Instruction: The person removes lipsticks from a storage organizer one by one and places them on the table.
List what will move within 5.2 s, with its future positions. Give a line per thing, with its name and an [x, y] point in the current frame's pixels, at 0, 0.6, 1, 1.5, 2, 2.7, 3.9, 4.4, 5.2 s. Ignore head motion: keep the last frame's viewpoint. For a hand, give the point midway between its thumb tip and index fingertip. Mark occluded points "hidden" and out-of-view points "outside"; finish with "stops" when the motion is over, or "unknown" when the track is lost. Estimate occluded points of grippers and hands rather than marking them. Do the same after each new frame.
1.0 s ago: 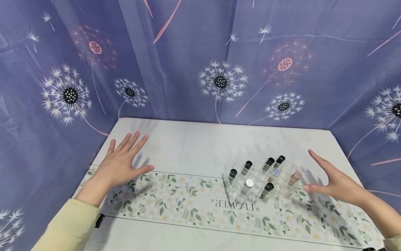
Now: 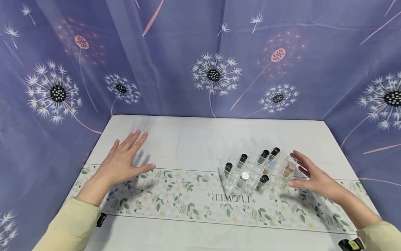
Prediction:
clear plastic lipstick organizer: [256, 174] [256, 174] [257, 174] [256, 174] [250, 176] [239, 178] [222, 180] [218, 178] [218, 178]
black lipstick: [227, 169] [227, 169] [228, 169] [226, 169] [220, 169] [208, 169] [191, 170] [188, 168] [187, 168]
pale blue lipstick with white top: [244, 178] [244, 178] [244, 179] [242, 178] [235, 179] [222, 181] [203, 181] [199, 179] [199, 180]
black lipstick: [242, 161] [242, 161] [242, 161] [240, 161] [236, 162] [224, 163] [209, 164] [205, 163] [205, 163]
right hand: [294, 165] [291, 168] [289, 167] [287, 169] [281, 171] [269, 176] [253, 182] [249, 180] [252, 175]

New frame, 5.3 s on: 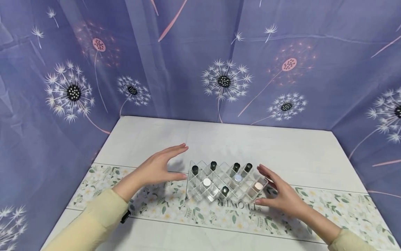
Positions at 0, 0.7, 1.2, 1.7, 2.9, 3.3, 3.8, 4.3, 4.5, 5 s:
black lipstick: [195, 172] [195, 172] [195, 172] [195, 171] [195, 167] [193, 156] [192, 142] [191, 138] stops
left hand: [189, 162] [195, 164] [197, 165] [198, 169] [199, 164] [196, 151] [195, 137] [194, 133] stops

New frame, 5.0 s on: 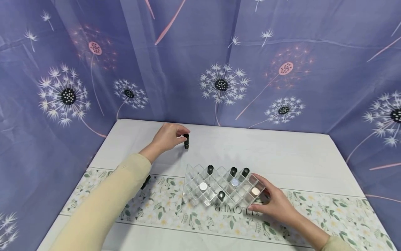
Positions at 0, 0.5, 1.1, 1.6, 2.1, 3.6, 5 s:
left hand: [190, 135] [191, 135] [190, 136] [191, 135] [189, 136] [200, 159] [207, 184]

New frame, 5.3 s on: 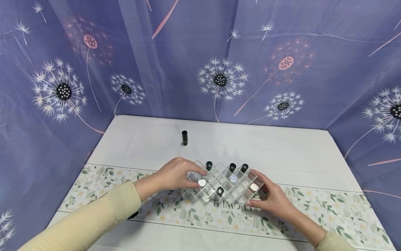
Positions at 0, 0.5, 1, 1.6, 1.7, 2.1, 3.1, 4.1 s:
pale blue lipstick with white top: [202, 185] [202, 184] [202, 184] [202, 181] [202, 180] [203, 173] [202, 143] [199, 138]
left hand: [205, 182] [206, 184] [206, 184] [206, 178] [207, 176] [207, 167] [205, 136] [203, 131]

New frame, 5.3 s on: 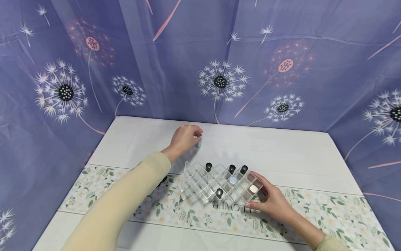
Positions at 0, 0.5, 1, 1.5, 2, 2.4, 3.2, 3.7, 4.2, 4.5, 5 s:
left hand: [204, 135] [203, 135] [202, 133] [204, 132] [205, 139] [207, 147] [212, 160] [214, 163] stops

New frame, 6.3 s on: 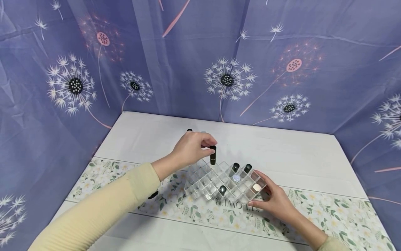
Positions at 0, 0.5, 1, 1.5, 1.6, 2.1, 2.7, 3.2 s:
black lipstick: [213, 155] [216, 148] [219, 142] [220, 139] [220, 138] [220, 136] [219, 138] [219, 139]
left hand: [218, 148] [221, 141] [224, 135] [226, 132] [226, 131] [226, 129] [225, 132] [225, 134]

